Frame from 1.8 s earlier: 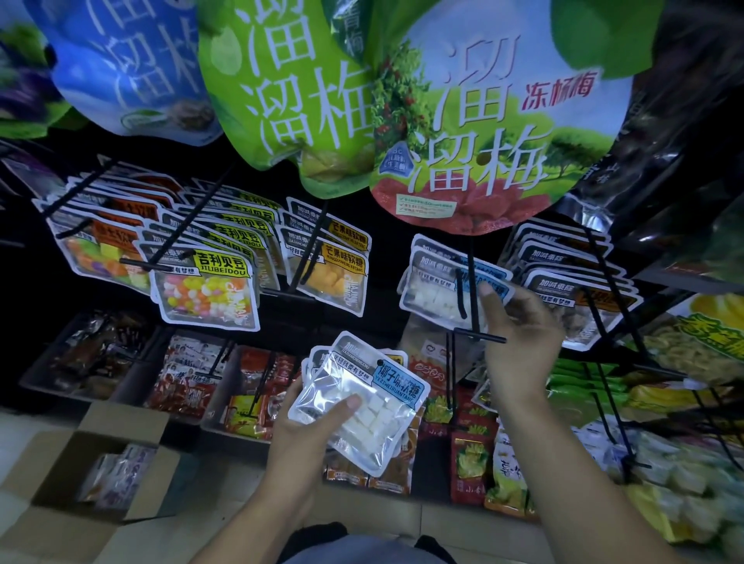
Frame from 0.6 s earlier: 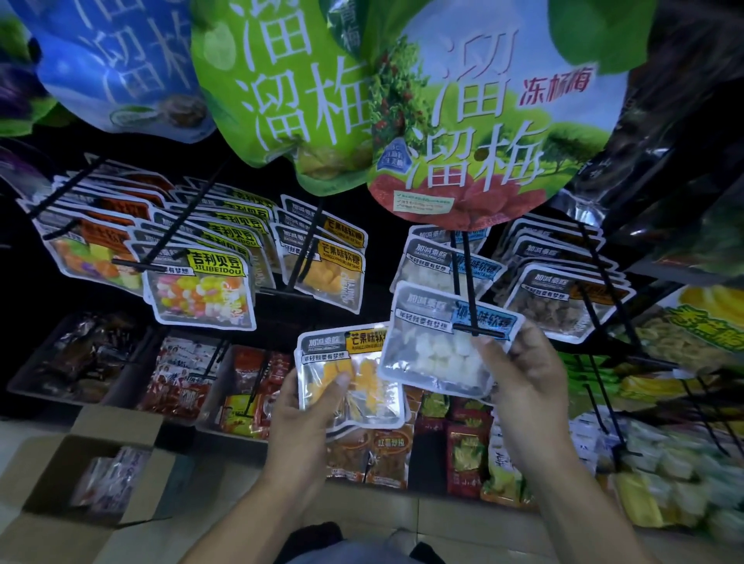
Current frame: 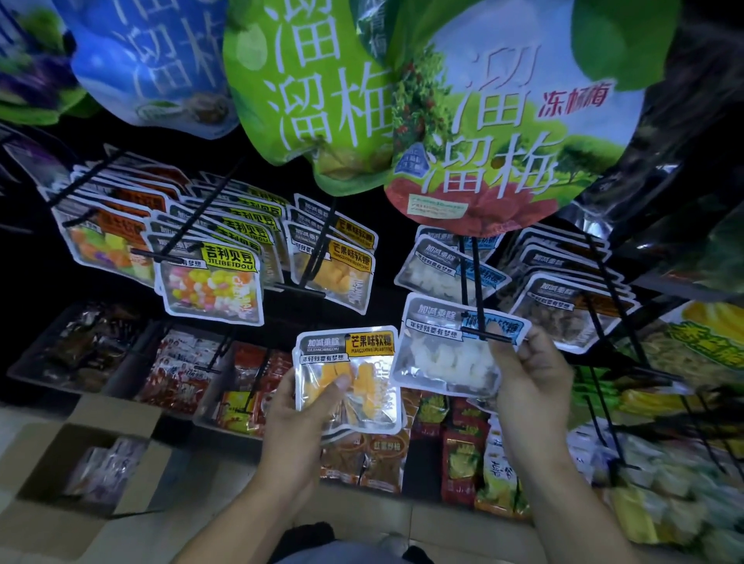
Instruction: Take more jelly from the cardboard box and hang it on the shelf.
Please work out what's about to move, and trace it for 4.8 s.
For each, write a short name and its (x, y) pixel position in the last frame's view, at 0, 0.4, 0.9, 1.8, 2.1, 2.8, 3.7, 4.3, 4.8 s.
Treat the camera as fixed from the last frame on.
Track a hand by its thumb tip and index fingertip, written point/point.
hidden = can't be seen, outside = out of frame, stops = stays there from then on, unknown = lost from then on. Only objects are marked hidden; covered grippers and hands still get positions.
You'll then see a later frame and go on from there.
white candy pouch with blue label: (458, 348) (462, 349) (446, 286) stops
mango jelly pouch with yellow label: (348, 380) (339, 389) (340, 397) (356, 394) (369, 388) (309, 320) (310, 263) stops
mango jelly pouch with yellow label: hidden hidden hidden hidden (310, 396) (277, 405) (277, 381) (306, 323) (310, 320)
left hand: (351, 385)/(333, 358) (342, 395)/(327, 374) (343, 401)/(326, 373) (367, 412)/(338, 371) (332, 383)/(317, 361) (248, 394)/(240, 377) (252, 372)/(253, 355) (270, 357)/(261, 312) (271, 359)/(260, 308)
right hand: (492, 330)/(490, 337) (495, 336)/(496, 342) (488, 288)/(490, 291) (388, 384)/(392, 380) (394, 379)/(390, 365) (335, 298)/(343, 311) (306, 354)/(312, 360) (340, 305)/(345, 318) (348, 306)/(350, 311)

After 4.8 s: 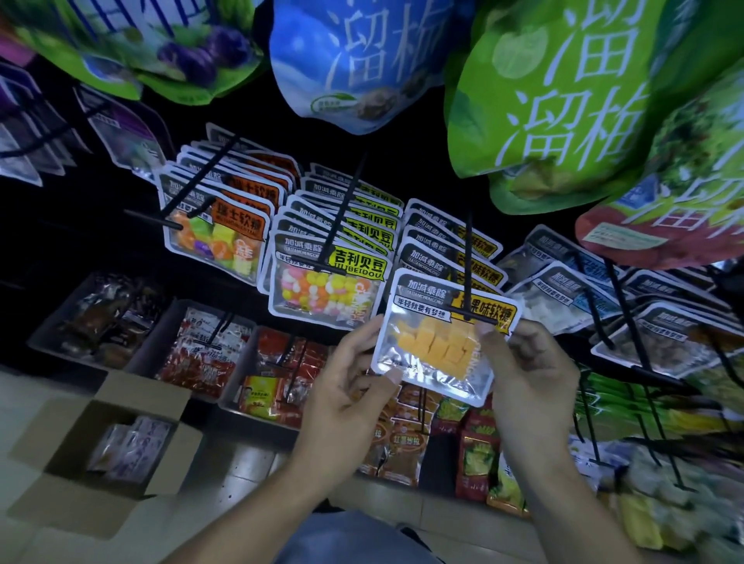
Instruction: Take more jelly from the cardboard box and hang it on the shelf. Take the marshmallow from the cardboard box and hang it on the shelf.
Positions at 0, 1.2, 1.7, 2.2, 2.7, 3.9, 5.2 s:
mango jelly pouch with yellow label: (444, 337) (439, 289) (444, 295) hidden hidden hidden hidden
purple and white bear gummy bag: hidden hidden hidden hidden hidden (149, 463) (1, 495)
left hand: (397, 374)/(384, 319) (468, 386)/(450, 303) (372, 470)/(332, 403) outside (12, 554)/outside (113, 469)/(40, 477) (16, 492)/(1, 497)
right hand: (484, 325)/(485, 331) (487, 305)/(487, 306) (439, 376)/(442, 358) (126, 494)/(123, 479) (88, 491)/(88, 481) (156, 447)/(148, 442) (132, 456)/(128, 448)

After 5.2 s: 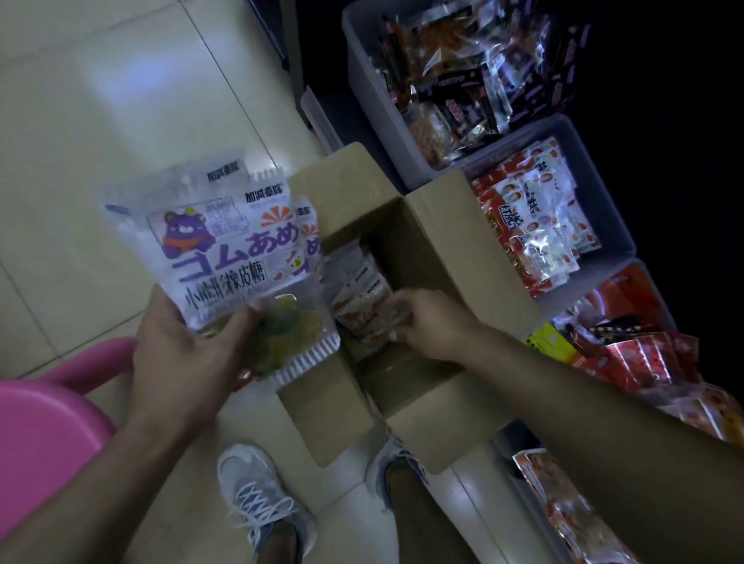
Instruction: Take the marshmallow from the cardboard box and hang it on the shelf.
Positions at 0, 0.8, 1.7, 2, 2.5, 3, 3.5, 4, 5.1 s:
orange and white egg gummy bag: (370, 312) (387, 317) hidden hidden hidden hidden hidden hidden hidden
purple and white bear gummy bag: (238, 279) (225, 375) hidden hidden hidden hidden hidden hidden hidden
purple and white bear gummy bag: (305, 262) (320, 318) hidden hidden hidden hidden hidden hidden hidden
orange and white egg gummy bag: (192, 192) (88, 227) hidden hidden hidden hidden hidden hidden hidden
left hand: (264, 299)/(233, 277) (224, 401)/(210, 359) unknown
right hand: (394, 335)/(385, 310) (407, 325)/(412, 334) unknown

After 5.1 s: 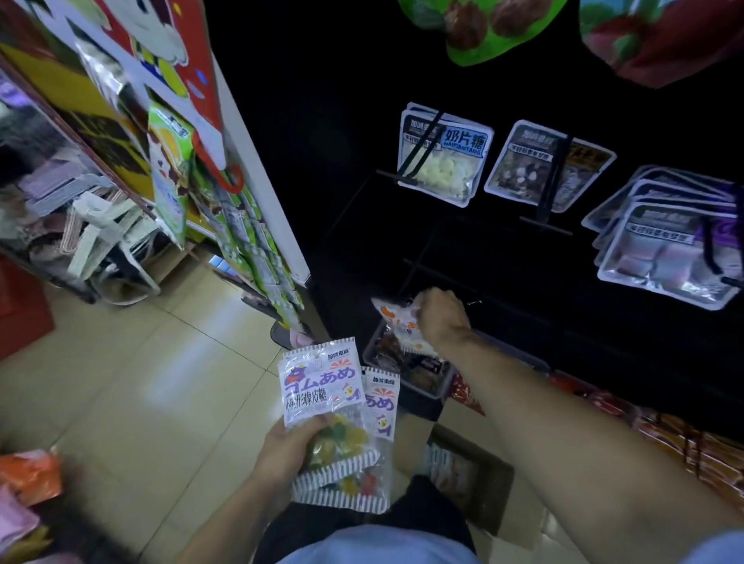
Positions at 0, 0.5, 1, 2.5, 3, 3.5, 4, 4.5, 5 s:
orange and white egg gummy bag: (407, 326) (402, 317) (400, 315) (417, 277) (425, 265) stops
purple and white bear gummy bag: (328, 414) (330, 403) (332, 404) (335, 389) (372, 394) (431, 413) (462, 413) (542, 402) (471, 378)
purple and white bear gummy bag: (370, 442) (372, 434) (371, 437) (376, 424) (416, 429) (449, 480) (404, 475) (370, 448) (381, 437)
orange and white egg gummy bag: hidden hidden hidden hidden hidden hidden (403, 379) (364, 379) (378, 362)
left hand: (335, 422)/(324, 420) (332, 411)/(324, 405) (333, 413)/(329, 404) (339, 397)/(334, 386) (382, 407)/(369, 396) (452, 438)/(439, 412) (407, 426)/(413, 450) (369, 421)/(368, 432) (388, 411)/(381, 436)
right hand: (429, 316)/(419, 318) (423, 305)/(412, 311) (420, 302)/(411, 302) (444, 272)/(439, 263) (456, 312)/(465, 296) (444, 413)/(456, 421) (476, 420)/(486, 400) (563, 370)/(565, 362) (491, 371)/(485, 374)

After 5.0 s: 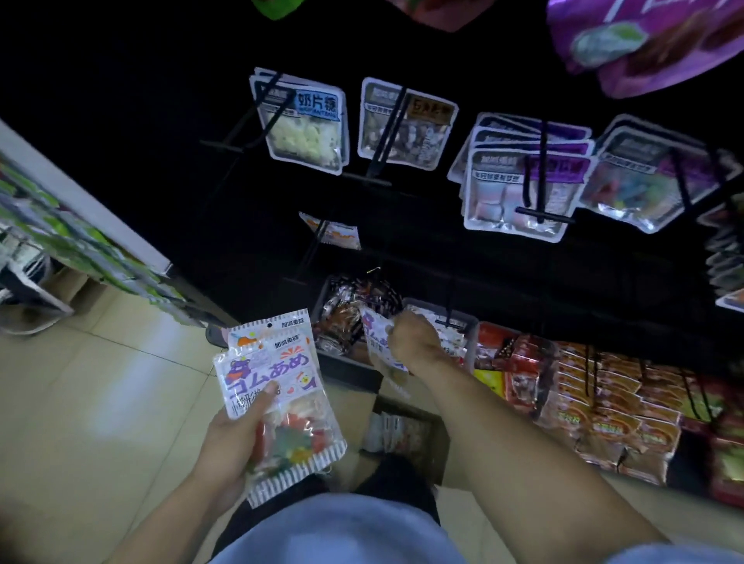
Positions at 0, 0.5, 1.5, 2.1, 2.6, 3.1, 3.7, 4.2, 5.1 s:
purple and white bear gummy bag: (384, 343) (377, 316) (396, 245) stops
purple and white bear gummy bag: (280, 415) (291, 402) (289, 426) (329, 413) (401, 384) (381, 366) (377, 314) (378, 319) (387, 287)
orange and white egg gummy bag: (271, 343) (282, 326) (273, 341) (318, 328) (335, 370) (265, 388) (241, 390) (246, 388) (260, 382)
left hand: (281, 389)/(285, 415) (293, 372)/(295, 390) (280, 399)/(287, 399) (324, 386)/(321, 386) (339, 370)/(343, 377) (251, 391)/(251, 399) (225, 394)/(226, 398) (228, 392)/(230, 396) (241, 388)/(246, 393)
right hand: (396, 333)/(393, 337) (393, 297)/(392, 309) (417, 244)/(409, 250) (333, 357)/(347, 350) (419, 333)/(431, 326) (396, 342)/(400, 349) (390, 292)/(394, 288) (391, 299)/(393, 299) (406, 277)/(406, 268)

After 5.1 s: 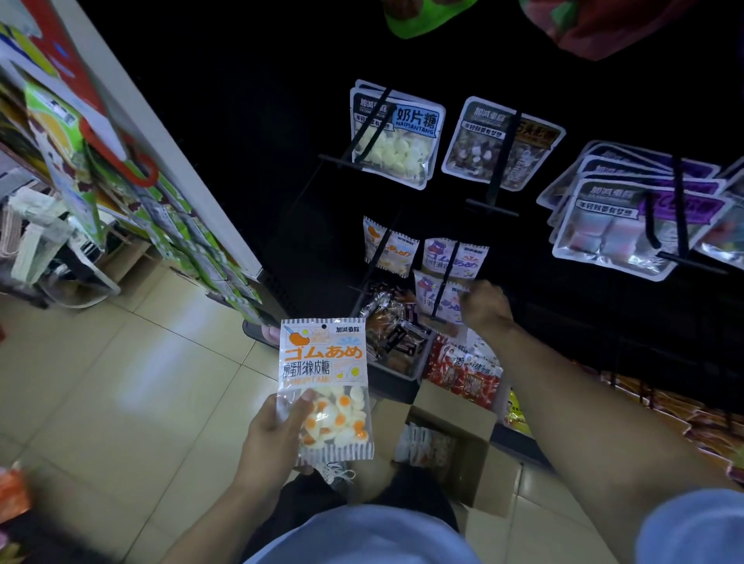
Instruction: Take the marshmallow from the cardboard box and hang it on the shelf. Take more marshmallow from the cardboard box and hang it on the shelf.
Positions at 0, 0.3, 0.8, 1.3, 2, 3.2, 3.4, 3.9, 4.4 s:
purple and white bear gummy bag: (442, 302) (457, 268) (447, 268) stops
orange and white egg gummy bag: (327, 391) (327, 387) (372, 392) (393, 374) (374, 303) (366, 285) (367, 280) (378, 246) (381, 263)
left hand: (311, 396)/(313, 400) (308, 390)/(313, 397) (352, 398)/(357, 394) (335, 445)/(331, 441) (289, 457)/(292, 447) (325, 398)/(330, 377) (343, 373)/(353, 344) (324, 379)/(334, 351) (378, 448)/(385, 425)
right hand: (467, 295)/(465, 285) (482, 274)/(477, 279) (409, 328)/(412, 323) (401, 348)/(407, 359) (399, 290)/(395, 295) (428, 292)/(412, 272) (406, 275)/(394, 251) (415, 247)/(414, 240) (467, 310)/(458, 296)

